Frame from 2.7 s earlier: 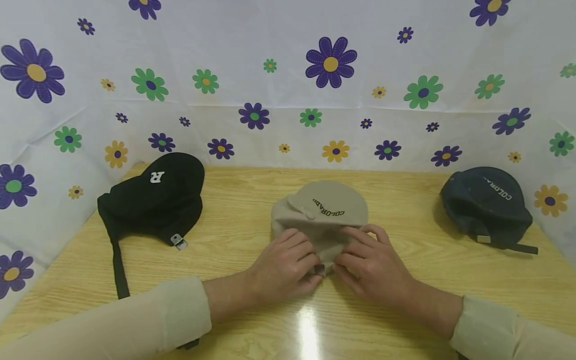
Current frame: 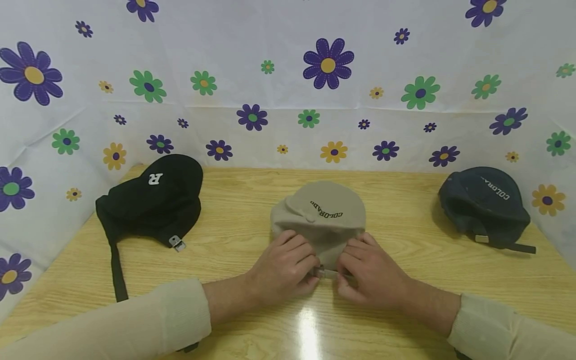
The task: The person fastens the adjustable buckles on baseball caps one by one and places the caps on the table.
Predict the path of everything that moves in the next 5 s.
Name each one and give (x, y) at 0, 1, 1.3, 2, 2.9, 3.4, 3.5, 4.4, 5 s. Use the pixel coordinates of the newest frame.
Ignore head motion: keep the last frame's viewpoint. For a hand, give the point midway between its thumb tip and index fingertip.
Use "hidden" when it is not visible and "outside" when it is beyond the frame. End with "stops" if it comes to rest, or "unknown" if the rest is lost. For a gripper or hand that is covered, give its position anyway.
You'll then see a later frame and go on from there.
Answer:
right hand: (331, 268) (322, 269) (326, 269) (334, 268) (340, 270) (341, 269) (341, 269) (331, 260) (313, 258)

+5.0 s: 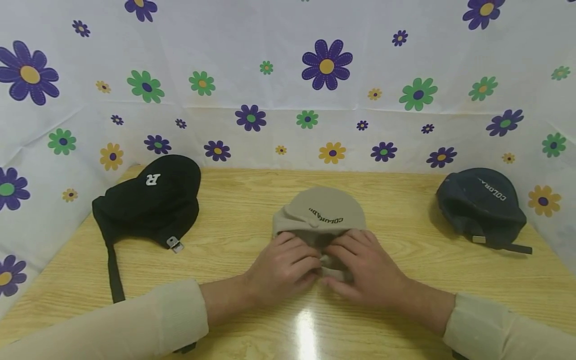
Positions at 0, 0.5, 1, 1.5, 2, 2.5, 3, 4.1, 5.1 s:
beige Colorado baseball cap: (320, 224) (320, 225) (320, 226) (321, 224) (324, 222) (326, 221) (337, 218) (378, 209) (403, 203)
left hand: (308, 260) (309, 266) (309, 270) (312, 261) (311, 256) (311, 255) (300, 248) (231, 219) (165, 200)
right hand: (312, 259) (312, 264) (311, 265) (314, 260) (317, 256) (320, 254) (336, 250) (375, 236) (398, 225)

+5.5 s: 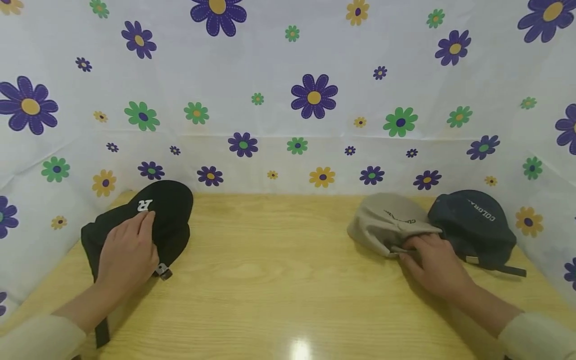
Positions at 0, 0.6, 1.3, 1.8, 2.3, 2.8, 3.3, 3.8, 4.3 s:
black baseball cap with white R: (142, 227) (140, 227) (163, 229) (189, 231) (203, 231) (226, 234) (249, 236) (272, 238) (296, 239)
left hand: (151, 223) (133, 228) (161, 231) (187, 234) (201, 234) (224, 239) (247, 242) (271, 244) (296, 248)
right hand: (387, 250) (379, 258) (373, 263) (366, 268) (361, 269) (353, 269) (341, 271) (328, 275) (323, 278)

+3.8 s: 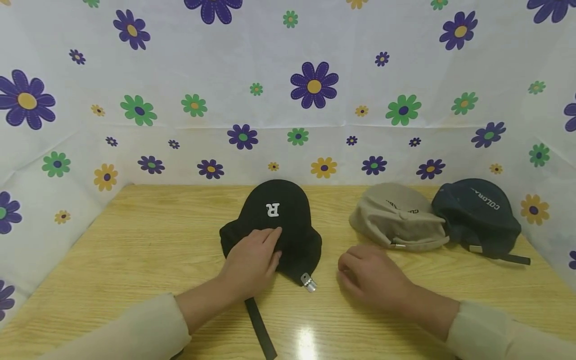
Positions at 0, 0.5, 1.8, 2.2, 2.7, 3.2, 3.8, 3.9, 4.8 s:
black baseball cap with white R: (273, 231) (297, 232) (298, 231) (298, 231) (299, 231) (297, 227) stops
left hand: (272, 237) (297, 240) (278, 284) (285, 324) (288, 319) (289, 303) (289, 290) (286, 286) (286, 282)
right hand: (330, 267) (325, 269) (320, 280) (321, 279) (319, 277) (317, 272) (317, 265) (315, 263) (308, 275)

